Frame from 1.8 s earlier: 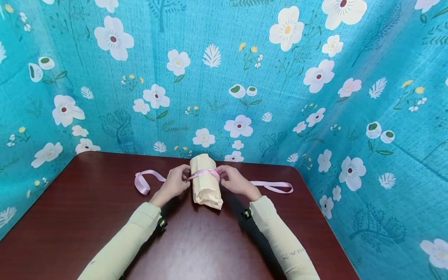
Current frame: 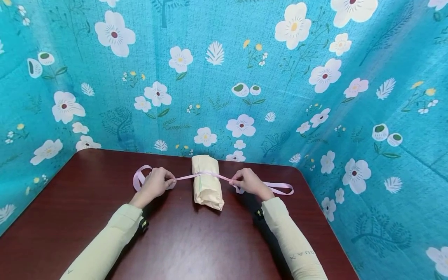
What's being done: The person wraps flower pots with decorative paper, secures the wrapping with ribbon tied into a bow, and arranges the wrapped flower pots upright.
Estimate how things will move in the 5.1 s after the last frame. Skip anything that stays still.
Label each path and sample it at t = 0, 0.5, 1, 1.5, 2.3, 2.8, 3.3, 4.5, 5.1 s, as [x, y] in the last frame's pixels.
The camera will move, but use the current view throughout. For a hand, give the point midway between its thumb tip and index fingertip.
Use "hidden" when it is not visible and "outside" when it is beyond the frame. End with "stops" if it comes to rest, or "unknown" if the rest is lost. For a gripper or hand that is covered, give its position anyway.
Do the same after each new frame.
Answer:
pink ribbon: [206, 173] [206, 174] [206, 173] [208, 173] [211, 174] [209, 172] [207, 165] [199, 176] [199, 176]
left hand: [177, 181] [180, 191] [179, 193] [190, 164] [201, 149] [210, 153] [209, 157] [201, 161] [202, 161]
right hand: [234, 184] [235, 188] [236, 185] [233, 186] [234, 177] [223, 156] [207, 153] [209, 178] [208, 183]

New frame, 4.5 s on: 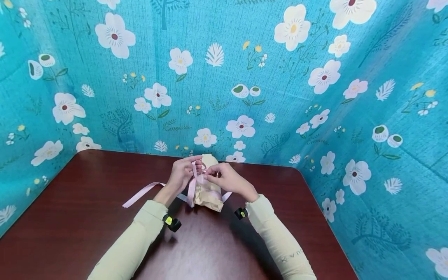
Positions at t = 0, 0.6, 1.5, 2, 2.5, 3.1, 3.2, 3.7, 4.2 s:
pink ribbon: [199, 177] [199, 177] [207, 171] [208, 175] [207, 174] [204, 174] [205, 174] [209, 174] [210, 170]
left hand: [201, 162] [201, 162] [194, 176] [182, 175] [179, 177] [179, 170] [180, 164] [196, 149] [212, 157]
right hand: [209, 179] [208, 183] [244, 176] [257, 187] [255, 190] [223, 179] [224, 179] [227, 176] [224, 166]

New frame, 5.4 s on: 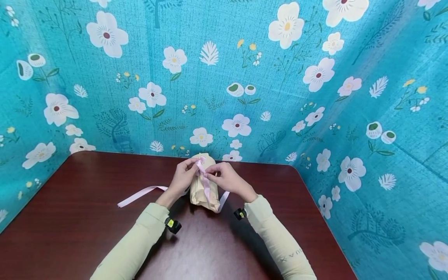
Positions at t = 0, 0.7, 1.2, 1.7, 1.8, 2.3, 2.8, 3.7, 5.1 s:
pink ribbon: [203, 173] [201, 173] [201, 173] [201, 174] [201, 172] [201, 172] [205, 167] [206, 168] [212, 167]
right hand: [208, 176] [204, 176] [204, 175] [205, 169] [205, 167] [207, 169] [209, 164] [215, 169] [215, 165]

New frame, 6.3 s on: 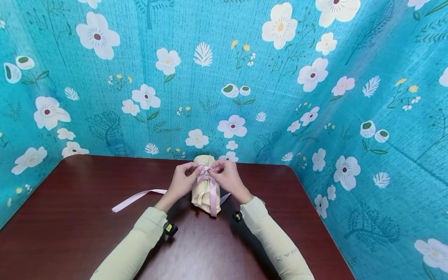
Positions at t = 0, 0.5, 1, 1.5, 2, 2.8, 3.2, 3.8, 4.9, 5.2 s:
left hand: [206, 169] [209, 169] [207, 168] [205, 166] [204, 164] [202, 162] [195, 161] [187, 168] [184, 179] [194, 178]
right hand: [213, 170] [213, 167] [214, 173] [217, 167] [222, 163] [222, 170] [229, 172] [234, 178] [235, 186] [228, 186]

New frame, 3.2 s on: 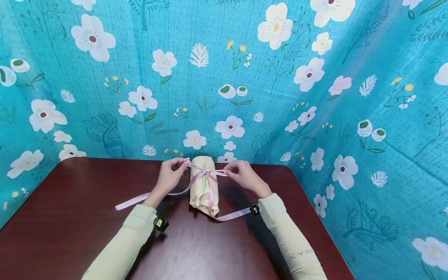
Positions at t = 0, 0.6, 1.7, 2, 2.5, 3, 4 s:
paper-wrapped flower pot: [204, 186] [204, 186] [204, 186] [204, 186] [204, 187] [202, 172] [197, 176]
pink ribbon: [206, 173] [204, 176] [204, 177] [203, 177] [202, 177] [203, 178] [197, 190]
left hand: [192, 162] [185, 169] [182, 180] [192, 179] [200, 182] [198, 175] [194, 178]
right hand: [227, 172] [232, 178] [233, 186] [226, 187] [214, 190] [211, 183] [208, 188]

